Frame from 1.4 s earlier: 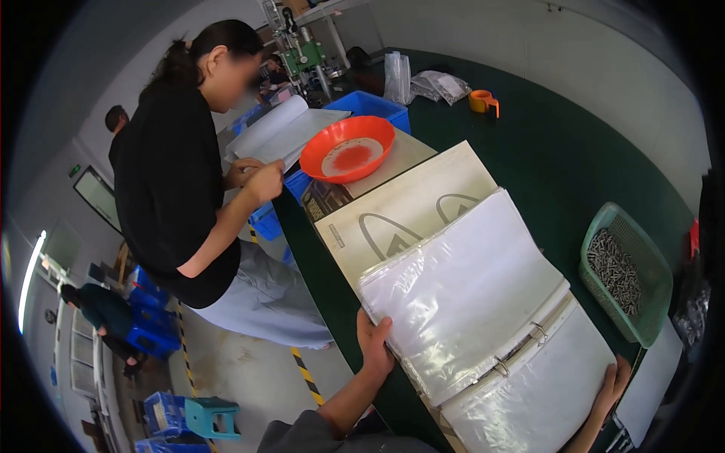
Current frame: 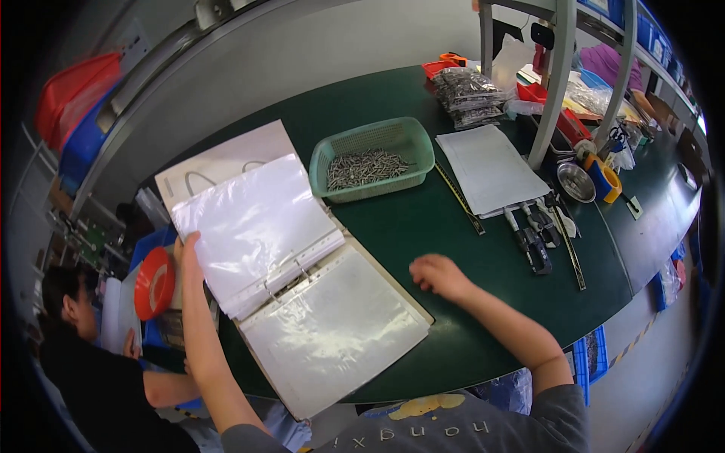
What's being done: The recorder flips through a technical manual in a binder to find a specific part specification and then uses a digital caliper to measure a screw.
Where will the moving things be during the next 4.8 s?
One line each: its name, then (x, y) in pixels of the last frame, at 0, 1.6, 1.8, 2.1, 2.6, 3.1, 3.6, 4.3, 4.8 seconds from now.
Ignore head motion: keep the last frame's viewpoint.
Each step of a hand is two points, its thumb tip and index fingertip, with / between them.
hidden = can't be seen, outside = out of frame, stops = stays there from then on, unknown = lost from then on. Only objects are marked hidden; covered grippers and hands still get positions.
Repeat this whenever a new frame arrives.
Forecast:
ring binder with plastic sleeves: (292, 281) (299, 241) stops
green plastic basket of screws: (372, 162) (449, 269) (445, 284) (460, 297) (434, 279) (439, 262) stops
black and yellow caliper: (455, 193) (455, 193) (455, 193) (455, 193) (455, 193) (439, 164) (440, 148) (466, 162) (462, 169)
left hand: (196, 232)/(194, 225) (365, 229)/(370, 217) (356, 241)/(367, 235) (368, 256)/(371, 254) (386, 322)/(371, 275) (402, 351)/(397, 320) (408, 353)/(394, 329) (398, 351)/(384, 331) (407, 332)/(387, 312)
right hand: (410, 268)/(416, 261) (488, 320)/(473, 318) (483, 329)/(467, 331) (495, 339)/(485, 339) (466, 329)/(453, 340) (456, 194)/(470, 190) (460, 170)/(464, 168) (468, 188)/(472, 187) (564, 232)/(572, 231)

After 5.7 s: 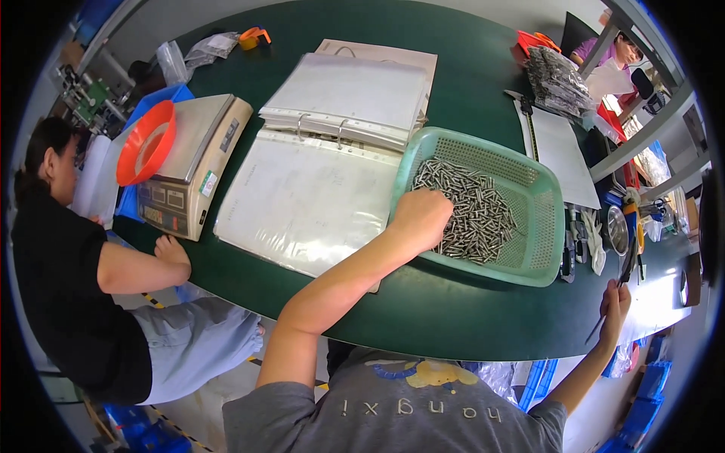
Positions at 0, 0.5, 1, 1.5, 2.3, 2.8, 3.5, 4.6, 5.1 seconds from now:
long digital caliper: (625, 272) (557, 273) (536, 315) (545, 334) (501, 395) (466, 384) (472, 377) (531, 238) (525, 225)
left hand: (434, 221)/(431, 219) (458, 199)/(458, 206) (465, 216)/(453, 222) (483, 238)/(475, 244) (481, 314)/(474, 306) (462, 349)/(444, 350) (474, 339)/(448, 342) (407, 183)/(409, 178) (417, 180)/(410, 168)
right hand: (608, 282)/(608, 290) (501, 271)/(524, 255) (480, 303)/(508, 292) (484, 320)/(512, 312) (456, 364)/(482, 361) (437, 386)/(456, 375) (452, 382)/(467, 378) (480, 211)/(493, 212) (474, 205)/(486, 201)

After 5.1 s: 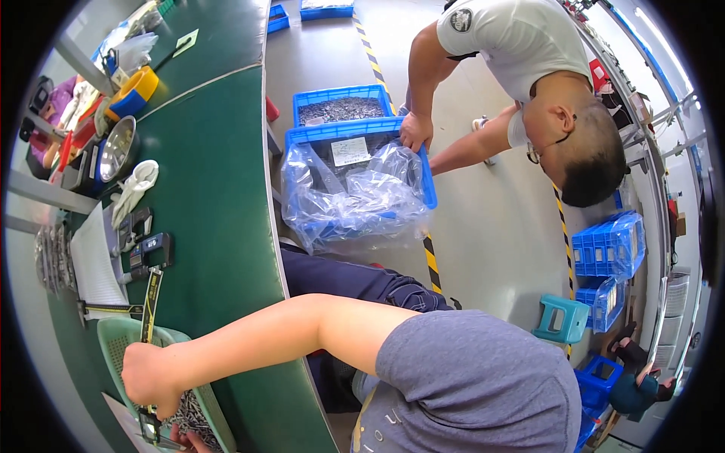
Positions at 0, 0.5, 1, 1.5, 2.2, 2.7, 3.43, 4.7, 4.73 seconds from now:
long digital caliper: (147, 351) (149, 359) (151, 354) (153, 367) (136, 369) (140, 372) (144, 377) stops
small steel screw: hidden hidden hidden (185, 437) (174, 413) (177, 413) (173, 421) stops
left hand: (188, 432)/(184, 432) (186, 439)/(179, 438) (178, 438)/(170, 438) (182, 425)/(177, 428) (182, 414)/(173, 414) (179, 413)/(172, 413) (177, 428)/(169, 422) (175, 434)/(175, 428) (175, 434)/(175, 428)
right hand: (168, 412)/(158, 393) (169, 412)/(160, 394) (170, 412)/(160, 391) (167, 391)/(151, 366) (150, 376)/(129, 361) (153, 366)/(115, 365) (155, 361)/(118, 373) (160, 374)/(137, 368) (159, 374)/(137, 367)

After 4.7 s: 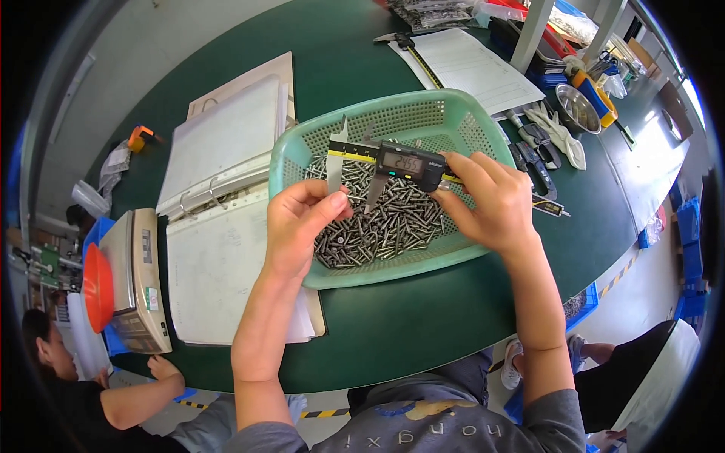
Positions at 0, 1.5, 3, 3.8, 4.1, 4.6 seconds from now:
long digital caliper: (439, 176) (442, 155) (443, 173) (447, 175) (452, 174) (459, 166)
small steel screw: (353, 198) hidden (362, 195) (363, 200) (338, 202) hidden
left hand: (341, 198)/(341, 194) (352, 216)/(347, 211) (354, 199)/(352, 185) (355, 207)/(353, 191) (342, 207)/(344, 188) (353, 222)/(353, 209)
right hand: (439, 193)/(452, 165) (437, 164)/(453, 142) (449, 189)/(453, 156) (438, 194)/(460, 171) (437, 188)/(459, 166) (443, 177)/(465, 159)

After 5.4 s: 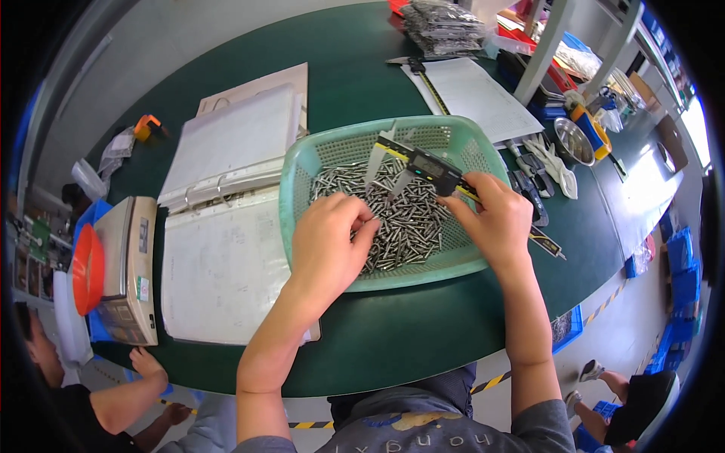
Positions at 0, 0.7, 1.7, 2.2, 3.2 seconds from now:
long digital caliper: (462, 189) (491, 162) (525, 153) (465, 189) (458, 194)
small steel screw: (375, 217) (405, 179) (392, 194) (385, 202) (367, 202)
left hand: (374, 225)/(366, 222) (412, 208)/(401, 201) (411, 194)/(402, 189) (383, 206)/(381, 192) (355, 219)/(357, 197)
right hand: (448, 198)/(468, 180) (488, 176)/(501, 157) (530, 181)/(537, 159) (464, 204)/(472, 174) (447, 209)/(469, 191)

